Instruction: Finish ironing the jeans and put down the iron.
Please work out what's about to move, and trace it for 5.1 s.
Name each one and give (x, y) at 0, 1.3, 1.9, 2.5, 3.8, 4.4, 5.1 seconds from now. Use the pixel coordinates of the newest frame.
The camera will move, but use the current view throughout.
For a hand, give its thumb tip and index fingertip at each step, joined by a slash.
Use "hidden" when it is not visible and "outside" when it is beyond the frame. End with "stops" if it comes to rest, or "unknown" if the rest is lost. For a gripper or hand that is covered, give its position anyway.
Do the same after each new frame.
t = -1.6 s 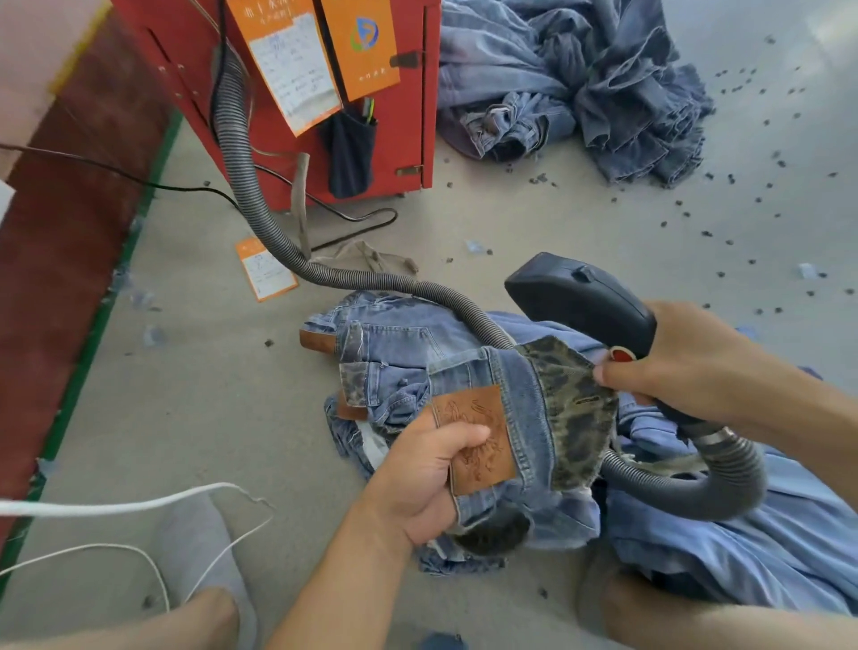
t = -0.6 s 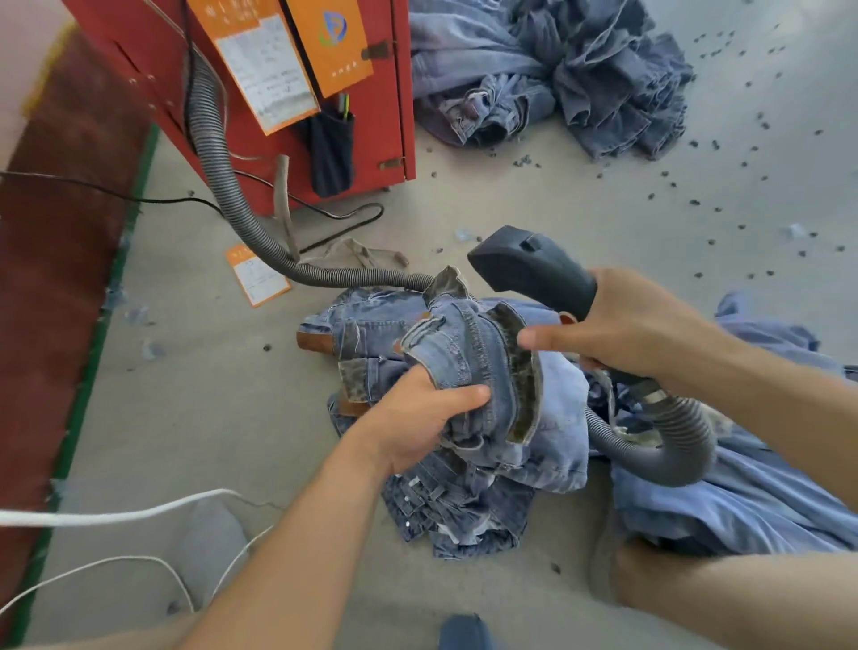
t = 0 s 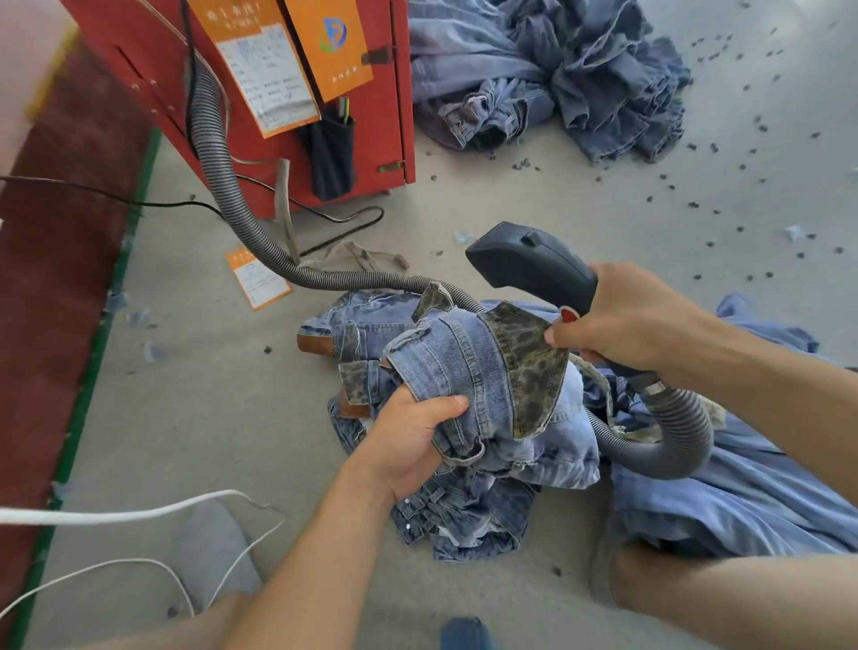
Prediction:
dark grey handheld iron with hose: (539, 267) (516, 288) (528, 268) (553, 239) (511, 291) (497, 259) (453, 345)
blue jeans with camouflage pocket flaps: (496, 395) (451, 440) (473, 390) (462, 350) (456, 401) (471, 394) (450, 404)
left hand: (462, 407)/(472, 398) (382, 456)/(392, 459) (330, 340)/(370, 326) (305, 214)/(320, 182) (329, 391)/(316, 374) (368, 426)/(365, 387) (398, 360)/(337, 351)
right hand: (551, 331)/(563, 313) (519, 365)/(508, 329) (545, 318)/(565, 290) (559, 295)/(583, 275) (524, 336)/(543, 315) (525, 297)/(542, 267) (474, 350)/(480, 332)

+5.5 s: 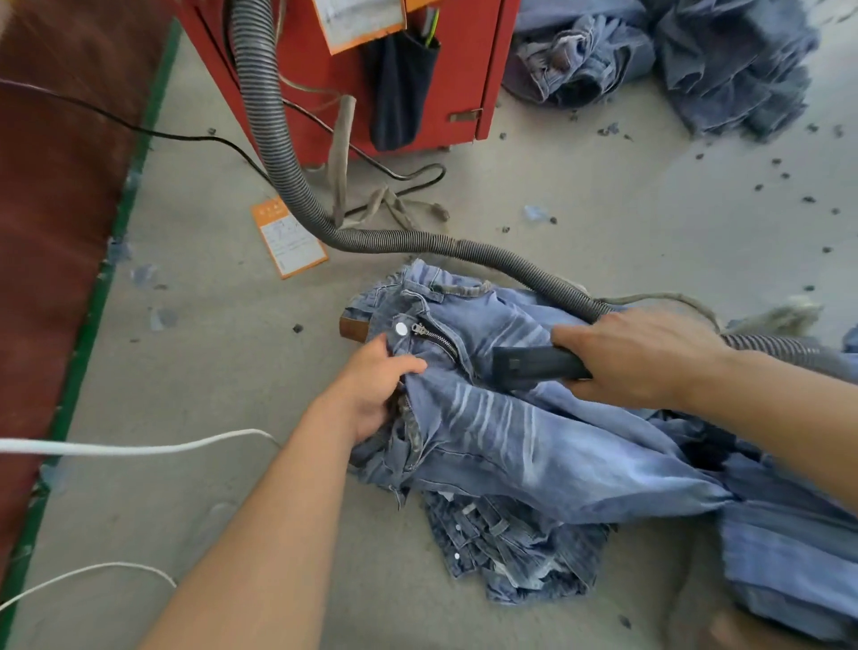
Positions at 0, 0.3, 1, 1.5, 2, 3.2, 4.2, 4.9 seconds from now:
dark grey handheld iron with hose: (543, 365) (549, 350) (596, 365) (571, 326) (584, 317) (568, 321) (521, 304) (651, 250)
blue jeans with camouflage pocket flaps: (516, 429) (520, 430) (538, 425) (541, 432) (538, 427) (529, 451) (535, 452) (544, 445)
left hand: (420, 366)/(423, 349) (480, 367)/(449, 375) (463, 358)/(489, 365) (479, 342)/(508, 354) (467, 346)/(509, 358) (471, 438)/(481, 428) (434, 388)/(458, 371) (490, 378)/(515, 314)
right hand: (564, 370)/(579, 353) (569, 370)/(593, 346) (618, 389)/(636, 367) (595, 364)/(605, 336) (599, 360)/(621, 342) (579, 363)/(596, 343) (540, 345)/(558, 318) (655, 307)/(702, 289)

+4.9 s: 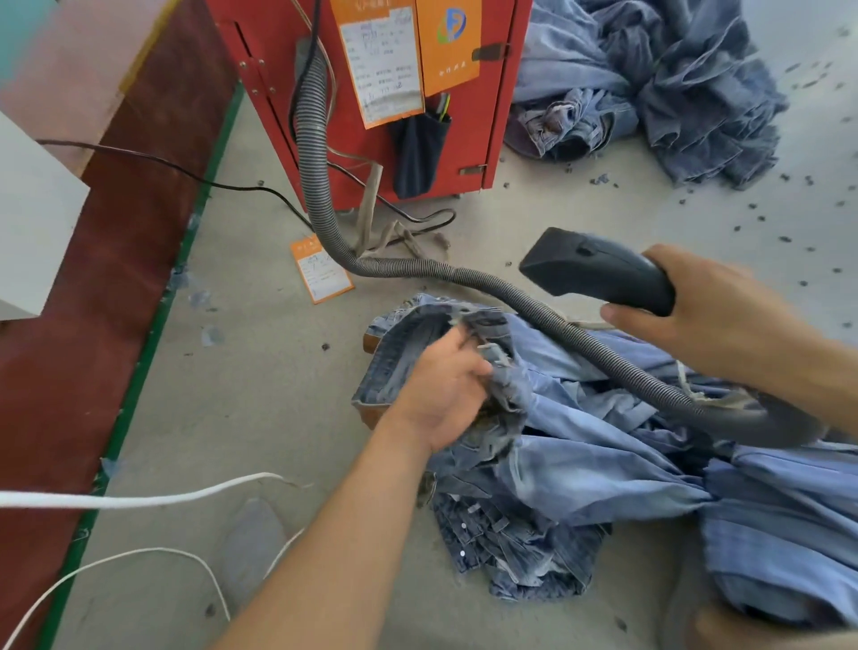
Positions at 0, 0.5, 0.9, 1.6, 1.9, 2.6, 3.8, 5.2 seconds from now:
dark grey handheld iron with hose: (601, 271) (580, 313) (605, 278) (643, 287) (647, 283) (659, 303) (625, 265) (618, 281)
blue jeans with camouflage pocket flaps: (530, 429) (510, 417) (489, 391) (509, 384) (514, 378) (524, 379) (506, 385) (520, 403)
left hand: (486, 373)/(507, 325) (575, 392)/(534, 318) (601, 389)/(581, 401) (562, 387)/(565, 377) (579, 399)/(585, 379) (534, 370)/(538, 356) (548, 409)/(551, 385) (427, 345)/(442, 369)
right hand: (604, 312)/(640, 299) (549, 372)/(586, 361) (576, 326)/(601, 322) (613, 341)/(635, 341) (615, 337)/(640, 335) (671, 353)/(677, 310) (611, 299)/(644, 317) (604, 333)/(632, 336)

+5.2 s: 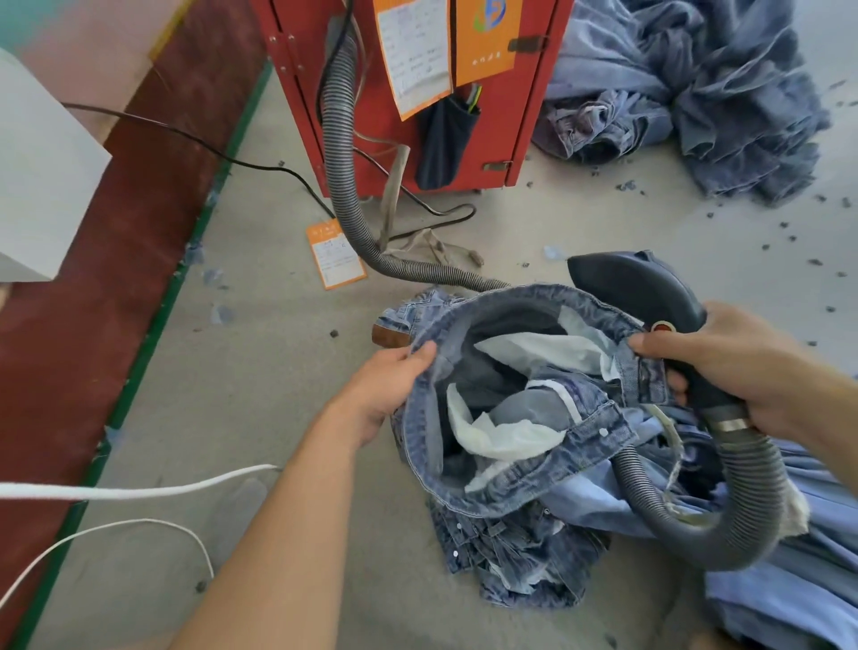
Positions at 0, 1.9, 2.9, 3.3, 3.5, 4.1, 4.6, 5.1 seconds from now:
dark grey handheld iron with hose: (643, 292) (545, 112) (602, 318) (641, 289) (712, 257) (712, 387) (710, 478) (674, 466)
blue jeans with camouflage pocket flaps: hidden (513, 416) (513, 429) (537, 428) (554, 441) (519, 460) (517, 428) (534, 427)
left hand: (438, 342)/(451, 367) (561, 420)/(543, 402) (468, 424)/(436, 426) (463, 347)/(465, 356) (444, 379)/(442, 369) (451, 411)/(460, 427) (470, 372)/(496, 372) (485, 372)/(526, 388)
right hand: (624, 345)/(653, 350) (590, 172)/(615, 123) (620, 355)/(641, 331) (646, 344)/(682, 335) (694, 334)/(745, 344) (713, 443)/(745, 419) (800, 541)/(709, 478) (721, 512)/(687, 485)

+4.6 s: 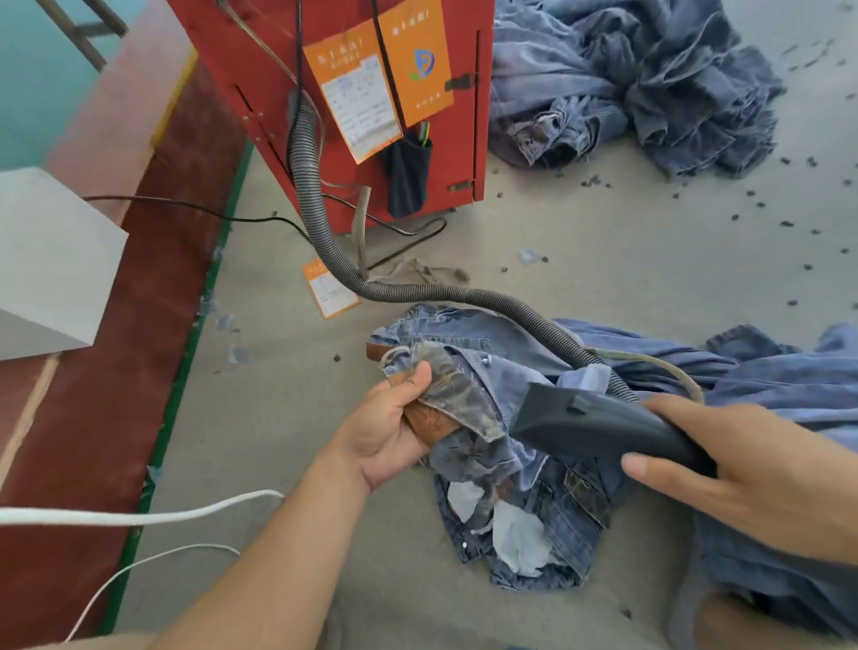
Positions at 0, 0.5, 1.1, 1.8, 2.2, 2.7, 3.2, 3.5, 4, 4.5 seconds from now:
dark grey handheld iron with hose: (603, 426) (585, 423) (555, 382) (589, 431) (593, 418) (558, 392) (552, 369) (564, 409) (610, 388) (589, 399)
blue jeans with camouflage pocket flaps: (483, 415) (495, 412) (506, 434) (500, 422) (508, 438) (520, 462) (521, 460) (513, 460) (512, 461) (519, 468)
left hand: (434, 372)/(459, 369) (447, 370)/(483, 379) (484, 430)/(500, 398) (464, 416)/(486, 384) (477, 439)/(497, 403) (478, 459)/(506, 431) (472, 463)/(502, 435) (469, 467)/(498, 437) (484, 433)/(492, 416) (494, 459)/(505, 437)
right hand: (647, 459)/(618, 429) (609, 451)/(608, 439) (572, 416)/(579, 396) (611, 460)/(614, 436) (609, 445)/(610, 426) (571, 420)/(594, 412) (563, 400)/(580, 390) (575, 431)/(600, 428) (621, 401)/(648, 408) (601, 413)/(619, 415)

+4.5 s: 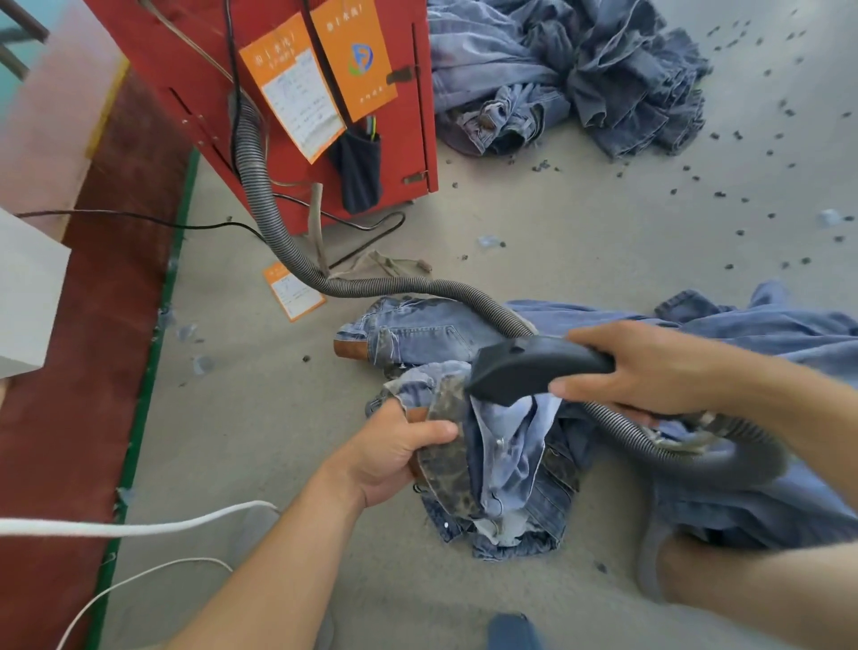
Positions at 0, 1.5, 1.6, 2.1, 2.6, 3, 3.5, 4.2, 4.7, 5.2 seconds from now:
dark grey handheld iron with hose: (536, 366) (563, 286) (568, 328) (569, 341) (572, 337) (536, 339) (530, 310) (554, 335) (540, 355) (519, 314)
blue jeans with camouflage pocket flaps: (483, 440) (475, 387) (465, 388) (459, 390) (466, 389) (484, 421) (479, 417) (439, 394) (439, 395) (450, 397)
left hand: (458, 433)/(468, 413) (436, 360)/(439, 354) (415, 345)/(435, 343) (395, 342)/(427, 332) (415, 350)/(442, 340) (458, 422)/(474, 405) (448, 417)/(469, 398) (464, 388)/(392, 418) (407, 375)/(418, 363) (416, 375)/(433, 361)
right hand: (547, 377)/(564, 378) (560, 318)/(588, 330) (582, 368)/(597, 343) (580, 367)/(608, 363) (586, 365)/(609, 358) (548, 357)/(569, 357) (528, 324)/(548, 334) (559, 356)/(583, 353) (552, 377)/(573, 369) (525, 349)/(547, 346)

